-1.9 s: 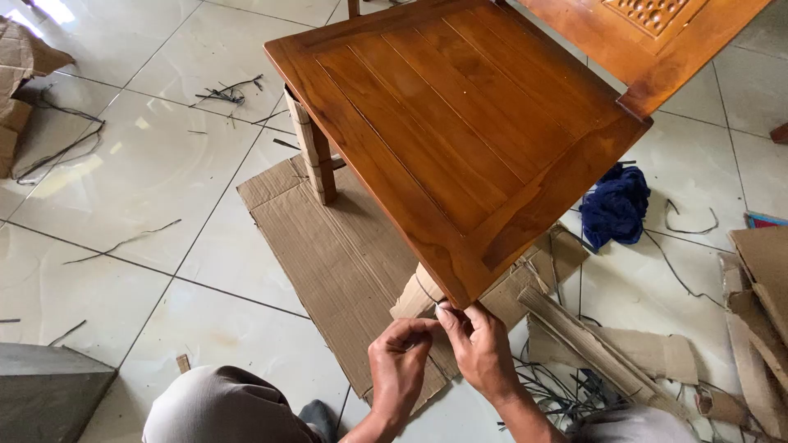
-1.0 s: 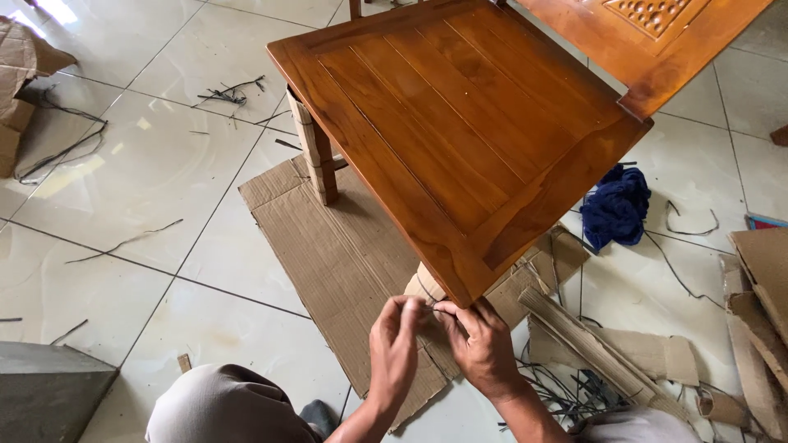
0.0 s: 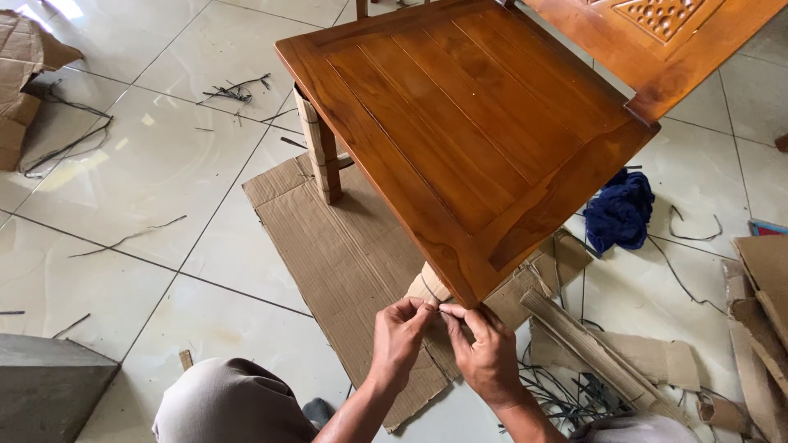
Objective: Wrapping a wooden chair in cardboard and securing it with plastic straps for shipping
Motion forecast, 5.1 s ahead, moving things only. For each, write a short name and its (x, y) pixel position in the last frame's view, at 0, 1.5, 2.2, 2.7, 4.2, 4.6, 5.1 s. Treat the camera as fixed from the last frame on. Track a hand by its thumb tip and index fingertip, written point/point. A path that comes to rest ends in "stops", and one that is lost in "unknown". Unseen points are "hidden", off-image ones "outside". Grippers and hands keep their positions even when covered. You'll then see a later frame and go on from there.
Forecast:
left hand: (431, 305)/(435, 318) (430, 303)/(434, 320) (432, 319)/(434, 310) (426, 315)/(427, 310) (425, 309)/(426, 317) (453, 372)/(451, 371) (455, 408)/(446, 408)
right hand: (444, 321)/(445, 309) (445, 321)/(444, 307) (446, 321)/(442, 311) (447, 318)/(446, 311) (467, 325)/(469, 326) (521, 356)/(521, 355) (514, 400)/(502, 377)

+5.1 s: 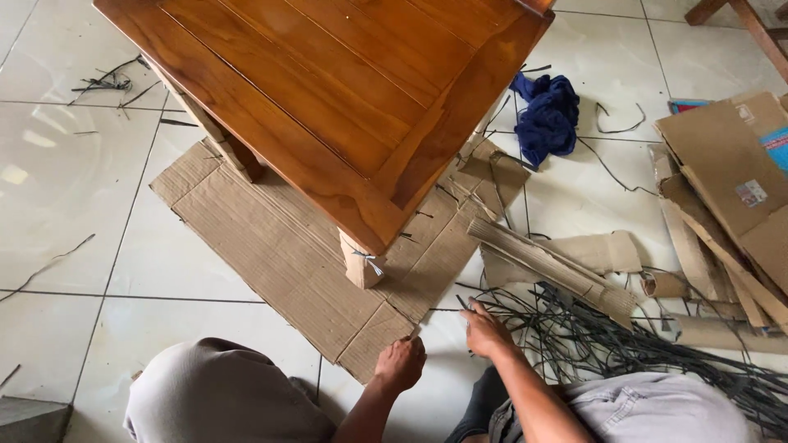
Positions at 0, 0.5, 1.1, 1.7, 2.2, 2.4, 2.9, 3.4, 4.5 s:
thin dark plastic strap: (465, 306) (459, 309) (427, 311) (404, 304) (388, 270) (374, 237) hidden hidden (358, 282)
left hand: (422, 352)/(415, 354) (417, 351)/(411, 353) (424, 316)/(423, 315) (391, 294)/(399, 299) (330, 268)/(331, 265) (342, 230)/(341, 227) (350, 229)/(358, 231) (353, 225)/(364, 227) (341, 282)/(346, 281)
right hand: (475, 329)/(463, 312) (467, 328)/(462, 315) (440, 307)/(425, 302) (414, 307)/(416, 314) (440, 253)/(440, 263) (397, 236)/(399, 244) (394, 247)/(388, 236) (401, 241)/(395, 227) (392, 269)/(396, 283)

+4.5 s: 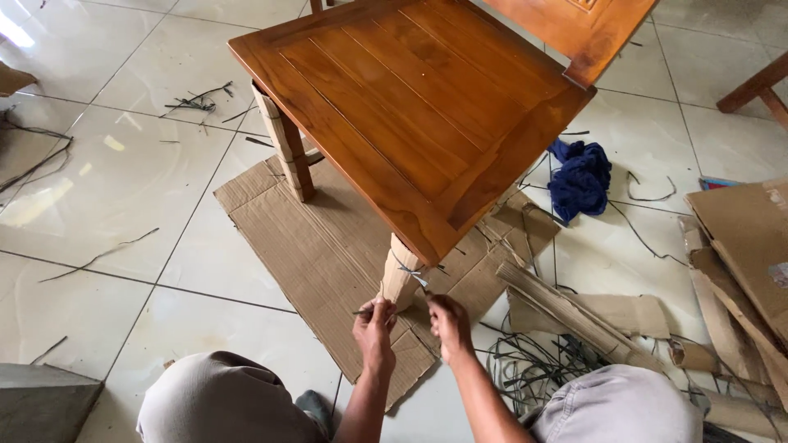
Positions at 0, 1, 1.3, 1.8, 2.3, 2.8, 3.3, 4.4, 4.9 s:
left hand: (379, 302)/(383, 302) (398, 306)/(400, 307) (397, 311)/(400, 313) (408, 321)/(407, 317) (397, 311)/(393, 313) (392, 302)/(396, 309) (391, 302)/(395, 306) (392, 304)/(398, 304) (392, 313)/(397, 301)
right hand: (429, 295)/(431, 310) (395, 326)/(395, 319) (407, 321)/(404, 327) (404, 305)/(403, 311) (404, 312)/(402, 304) (406, 316)/(398, 303) (402, 314)/(402, 307) (407, 308)/(408, 306) (404, 314)/(399, 311)

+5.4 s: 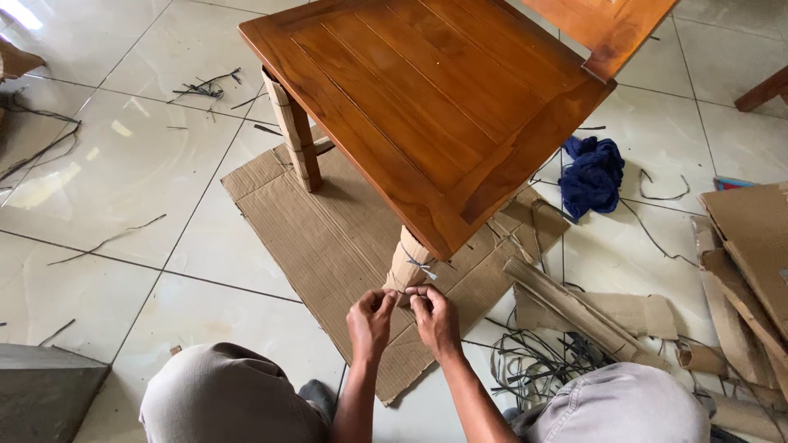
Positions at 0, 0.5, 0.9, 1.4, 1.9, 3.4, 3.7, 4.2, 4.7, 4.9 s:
left hand: (393, 298)/(392, 295) (389, 285)/(391, 288) (389, 281)/(394, 285) (390, 287)/(395, 288) (388, 284)/(391, 285) (406, 301)/(410, 302) (409, 307)/(412, 307) (403, 314)/(405, 307) (397, 302)/(397, 298) (394, 297)/(393, 294)

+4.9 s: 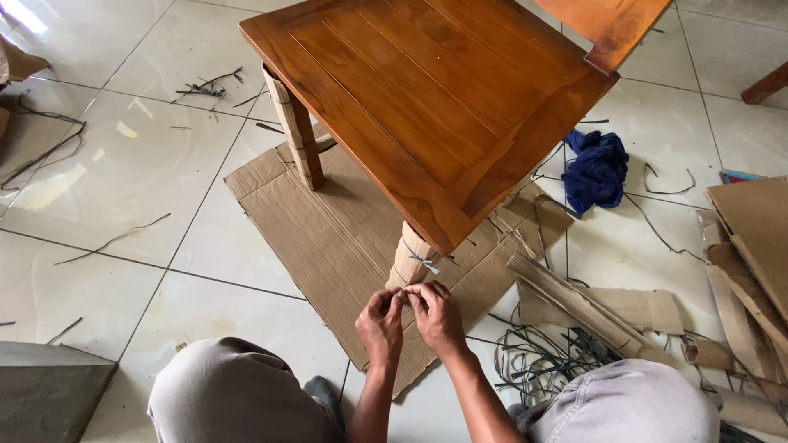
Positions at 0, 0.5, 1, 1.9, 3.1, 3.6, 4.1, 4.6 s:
left hand: (398, 294)/(396, 291) (389, 288)/(402, 288) (374, 286)/(405, 292) (403, 287)/(407, 296) (406, 295)/(405, 287) (406, 296)/(406, 287) (404, 296)/(406, 292) (393, 289)/(395, 286)

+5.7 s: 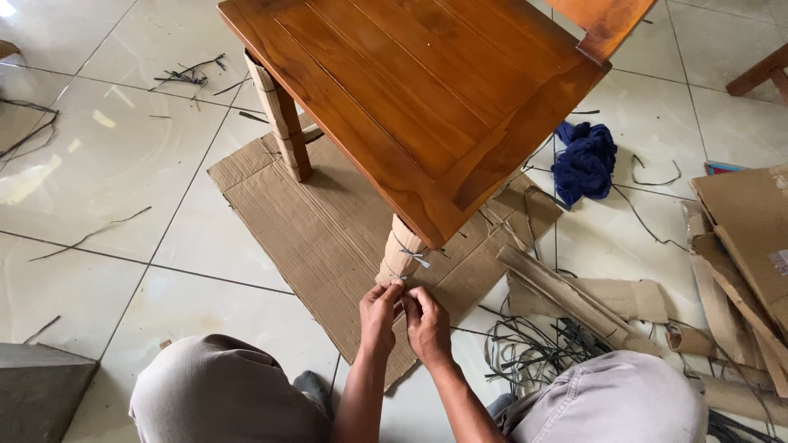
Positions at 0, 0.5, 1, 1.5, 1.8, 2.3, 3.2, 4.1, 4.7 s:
long dark plastic strap: hidden hidden hidden hidden (496, 307) (501, 307) (458, 318) (421, 348) (423, 379)
left hand: (396, 285)/(402, 284) (398, 284)/(403, 283) (404, 304)/(407, 307) (425, 342)/(423, 344) (425, 349)/(424, 350) (426, 350)/(424, 351) (450, 311)/(452, 315) (377, 319)/(391, 327) (403, 338)/(400, 339)
right hand: (405, 301)/(406, 301) (404, 303)/(406, 307) (416, 330)/(418, 334) (469, 326)/(468, 326) (494, 328)/(482, 323) (489, 318)/(489, 305) (442, 294)/(435, 291) (480, 368)/(481, 376) (504, 335)/(499, 325)

